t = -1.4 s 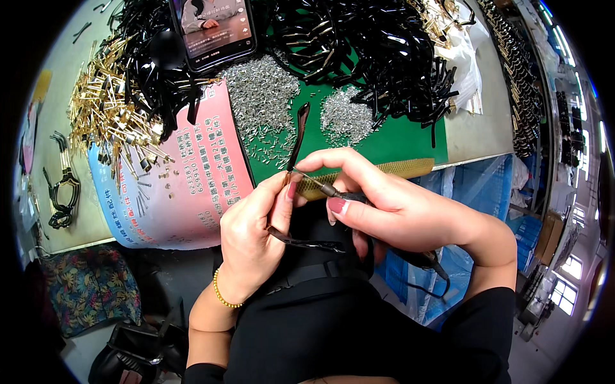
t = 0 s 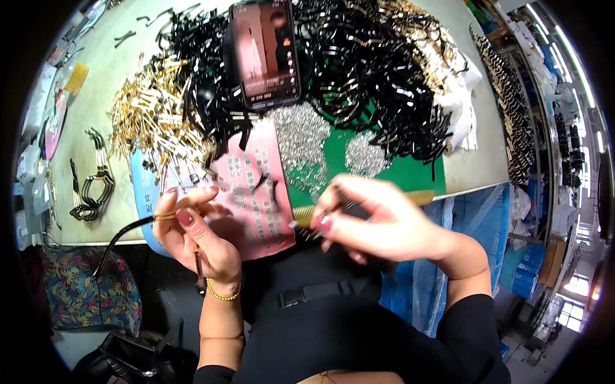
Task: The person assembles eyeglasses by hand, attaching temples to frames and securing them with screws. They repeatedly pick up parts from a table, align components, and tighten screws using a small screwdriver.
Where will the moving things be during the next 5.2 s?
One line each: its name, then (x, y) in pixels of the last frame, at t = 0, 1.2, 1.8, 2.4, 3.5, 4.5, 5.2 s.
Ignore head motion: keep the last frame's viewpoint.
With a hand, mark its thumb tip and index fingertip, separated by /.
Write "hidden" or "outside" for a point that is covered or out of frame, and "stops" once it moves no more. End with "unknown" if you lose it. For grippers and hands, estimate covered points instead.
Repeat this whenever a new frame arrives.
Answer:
black electric screwdriver: (351, 213) hidden (333, 196) (329, 198) (328, 195) (321, 196) hidden
black eyeglass frame front: hidden (276, 214) (276, 245) (276, 246) (279, 246) (280, 244) (255, 190)
black and gold temple arm: (135, 226) (180, 136) (232, 153) (234, 173) (246, 149) (244, 146) (219, 97)
black and gold temple arm: (199, 269) (218, 158) (268, 161) (278, 166) (280, 162) (279, 158) (195, 89)
left hand: (181, 214)/(170, 188) (225, 163)/(226, 147) (260, 184)/(264, 172) (264, 192)/(264, 180) (266, 186)/(266, 179) (267, 185)/(266, 175) (213, 131)/(212, 103)
right hand: (318, 222)/(324, 221) (356, 208)/(318, 176) (337, 214)/(292, 192) (332, 213)/(290, 198) (329, 206)/(284, 189) (320, 206)/(286, 189) (356, 204)/(330, 182)

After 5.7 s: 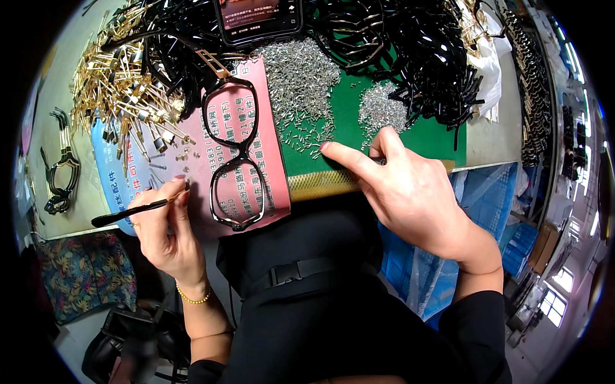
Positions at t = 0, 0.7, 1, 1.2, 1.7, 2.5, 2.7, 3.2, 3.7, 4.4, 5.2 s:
black electric screwdriver: hidden (422, 185) (418, 179) (417, 178) (415, 181) (470, 145) (480, 139) (498, 125) (489, 143) (455, 166) (443, 193)
black eyeglass frame front: (240, 151) (239, 120) (239, 123) (238, 123) (242, 122) (167, 258) hidden hidden hidden hidden hidden
black and gold temple arm: (175, 36) (152, 25) (154, 26) (142, 33) (144, 30) (77, 175) hidden hidden hidden hidden hidden
black and gold temple arm: (142, 208) (207, 260) (211, 264) (228, 257) (224, 267) (211, 317) hidden hidden hidden hidden hidden
gold metal temple piece: hidden hidden hidden hidden hidden hidden hidden hidden hidden (128, 125) (258, 169)
black plastic temple tip: hidden hidden hidden hidden hidden hidden hidden hidden hidden (455, 140) (454, 179)
left hand: (176, 195)/(174, 182) (253, 211)/(237, 211) (250, 212)/(241, 208) (247, 209)/(244, 203) (246, 212)/(243, 205) (231, 281)/(207, 280) (91, 143)/(90, 154) (92, 142)/(74, 148) (89, 170)/(53, 158) (130, 128)/(118, 135) (277, 194)/(279, 186)
right hand: (364, 174)/(330, 146) (332, 202)/(270, 179) (333, 200)/(273, 181) (331, 204)/(270, 183) (321, 204)/(269, 186) (402, 80)/(397, 62) (407, 76)/(388, 54) (483, 99)/(482, 99) (475, 129)/(477, 128) (441, 136)/(446, 133) (408, 177)/(416, 167)

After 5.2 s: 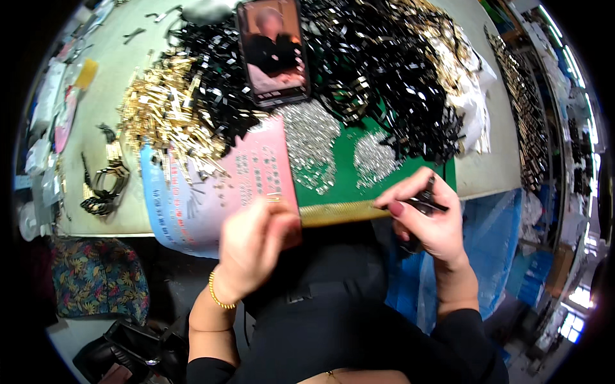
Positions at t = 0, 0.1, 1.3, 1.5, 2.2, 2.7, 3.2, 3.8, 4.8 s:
black electric screwdriver: (419, 216) (407, 220) (375, 195) (373, 193) (399, 244) (337, 203) (221, 116) (393, 200) (383, 214)
gold metal temple piece: (276, 200) (318, 222) (328, 207) (317, 199) (330, 197) hidden hidden hidden hidden
black plastic temple tip: (428, 204) (419, 204) (336, 162) (328, 157) (355, 154) (252, 148) (174, 150) (239, 262) (355, 279)
black plastic temple tip: hidden hidden hidden hidden hidden hidden hidden (357, 229) (373, 205)
left hand: (290, 219)/(291, 214) (316, 230)/(321, 224) (334, 212)/(338, 207) (323, 203)/(327, 202) (331, 206)/(331, 192) (236, 195)/(225, 166) (166, 169)/(160, 176) (250, 210)/(251, 195) (350, 232)/(348, 227)
right hand: (389, 204)/(396, 197) (381, 204)/(385, 198) (390, 204)/(371, 183) (389, 204)/(369, 180) (366, 215)/(347, 191) (324, 216)/(321, 183) (228, 128)/(246, 124) (355, 227)/(366, 214) (356, 218)/(366, 211)

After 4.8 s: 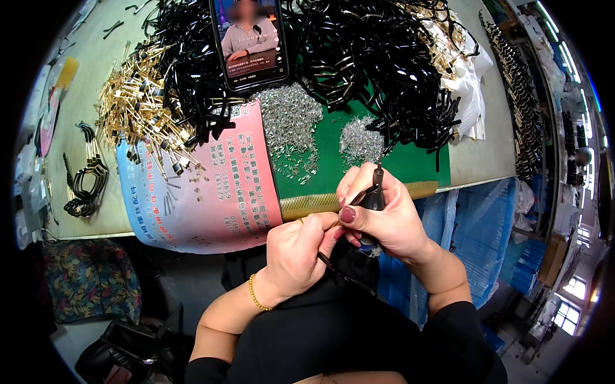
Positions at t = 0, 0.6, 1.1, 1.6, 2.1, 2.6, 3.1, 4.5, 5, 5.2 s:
black electric screwdriver: (372, 206) (396, 214) (388, 190) (365, 184) (377, 209) (361, 184) (359, 183) (395, 35) (439, 96) (443, 80)
gold metal temple piece: hidden hidden hidden hidden (289, 223) (270, 229) (273, 223) hidden hidden hidden
black plastic temple tip: (344, 276) (342, 285) (304, 256) (304, 247) (311, 227) (277, 256) (280, 245) (163, 200) (183, 234) (177, 230)
gold metal temple piece: (332, 226) (347, 230) (298, 191) (317, 189) (310, 183) (285, 189) (289, 186) (178, 159) (182, 172) (177, 172)
black plastic temple tip: (361, 196) (388, 204) (297, 140) (313, 148) (325, 140) (289, 154) (292, 146) (146, 138) (147, 165) (141, 173)
left hand: (337, 225)/(335, 220) (349, 236)/(346, 230) (306, 202)/(308, 194) (323, 195)/(322, 193) (312, 194)/(316, 177) (289, 193)/(292, 179) (294, 191)/(296, 178) (186, 166)/(191, 148) (190, 177)/(188, 153) (189, 175)/(184, 152)
right hand: (342, 211)/(354, 202) (356, 220)/(363, 215) (384, 199)/(376, 172) (383, 194)/(359, 167) (358, 209)/(334, 181) (380, 193)/(358, 171) (378, 192)/(352, 169) (375, 47)/(386, 22) (418, 87)/(433, 78) (420, 77)/(436, 68)

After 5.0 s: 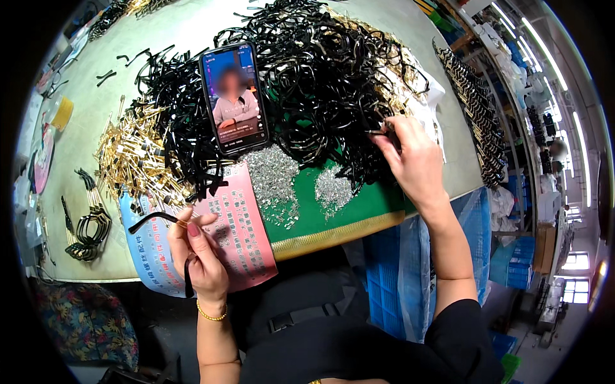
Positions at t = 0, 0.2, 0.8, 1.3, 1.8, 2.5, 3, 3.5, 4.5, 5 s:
black electric screwdriver: (392, 137) (394, 122) (367, 50) (368, 215) (333, 220) (327, 223) (303, 229) (297, 223) (354, 211) (324, 221)
gold metal temple piece: hidden hidden (179, 254) hidden hidden hidden hidden hidden hidden (165, 222)
black plastic temple tip: (188, 276) (183, 274) (165, 277) (191, 279) (219, 279) (209, 191) (248, 229) (241, 216) (241, 212) (132, 209)
gold metal temple piece: (184, 224) (179, 223) (168, 225) (192, 227) (216, 229) hidden hidden (236, 209) (240, 205) (214, 166)
black plastic temple tip: (152, 217) (148, 224) (134, 230) (161, 220) (189, 211) (199, 215) (206, 219) (205, 194) (218, 183) (178, 147)
black eyeglass frame front: hidden hidden (363, 26) (242, 245) (241, 240) (255, 269) (258, 276) (258, 277) (258, 276) (240, 224)
left hand: (190, 228)/(187, 207) (189, 226)/(183, 206) (178, 227)/(172, 207) (217, 259)/(229, 240) (219, 238)/(224, 228) (228, 211)/(229, 203) (235, 228)/(241, 215) (237, 220)/(238, 216) (241, 217)/(241, 211) (168, 200)/(164, 177)
right hand: (373, 133)/(386, 122) (375, 124)/(388, 113) (357, 56)/(369, 57) (299, 238)/(275, 218) (331, 235)/(300, 214) (326, 239)/(282, 220) (310, 241)/(268, 230) (305, 235)/(261, 222) (281, 235)/(262, 206) (324, 233)/(291, 215)

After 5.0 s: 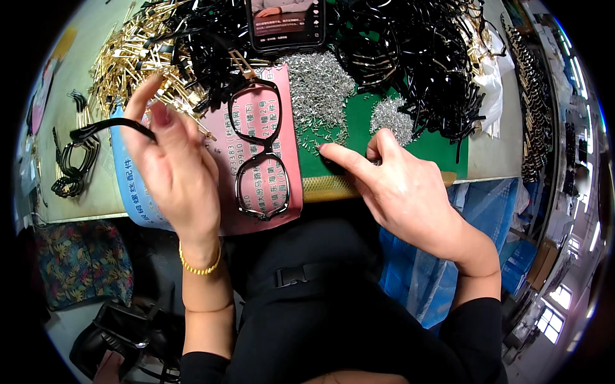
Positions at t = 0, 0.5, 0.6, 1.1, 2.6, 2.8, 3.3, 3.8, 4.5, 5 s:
black electric screwdriver: (375, 163) (368, 159) (367, 159) hidden (417, 177) (416, 184) (381, 185) (345, 167) (360, 143) (428, 173)
stack of assembled eyeglasses: (75, 156) (75, 156) (75, 156) (75, 156) (75, 156) (75, 156) (64, 170) (36, 117) (512, 125) (543, 164)
gold metal temple piece: (159, 141) (178, 188) (189, 192) (252, 211) (257, 207) (257, 208) hidden hidden hidden hidden
black plastic temple tip: (113, 124) (154, 206) (159, 214) (192, 254) (215, 256) (214, 248) hidden hidden hidden hidden
gold metal temple piece: (242, 65) (242, 65) (242, 65) (238, 46) (242, 47) (254, 59) hidden hidden hidden hidden
black plastic temple tip: (192, 36) (192, 36) (192, 36) (180, 28) (172, 38) hidden hidden hidden hidden hidden
black eyeglass frame front: (264, 149) (264, 149) (264, 149) (259, 123) (263, 124) (259, 124) hidden hidden hidden hidden
left hand: (165, 108)/(165, 79) (185, 191)/(181, 180) (223, 220)/(216, 220) (265, 209)/(253, 211) (258, 204)/(251, 203) (260, 203)/(255, 197) (105, 146)/(77, 149) (59, 153)/(42, 147) (525, 170)/(530, 141) (293, 5)/(290, 6)
right hand: (370, 179)/(335, 148) (370, 175)/(326, 138) (369, 173)/(324, 136) (344, 207)/(292, 179) (317, 200)/(291, 175) (319, 201)/(295, 173) (360, 184)/(347, 175) (329, 177)/(311, 177) (363, 134)/(325, 144) (419, 166)/(410, 159)

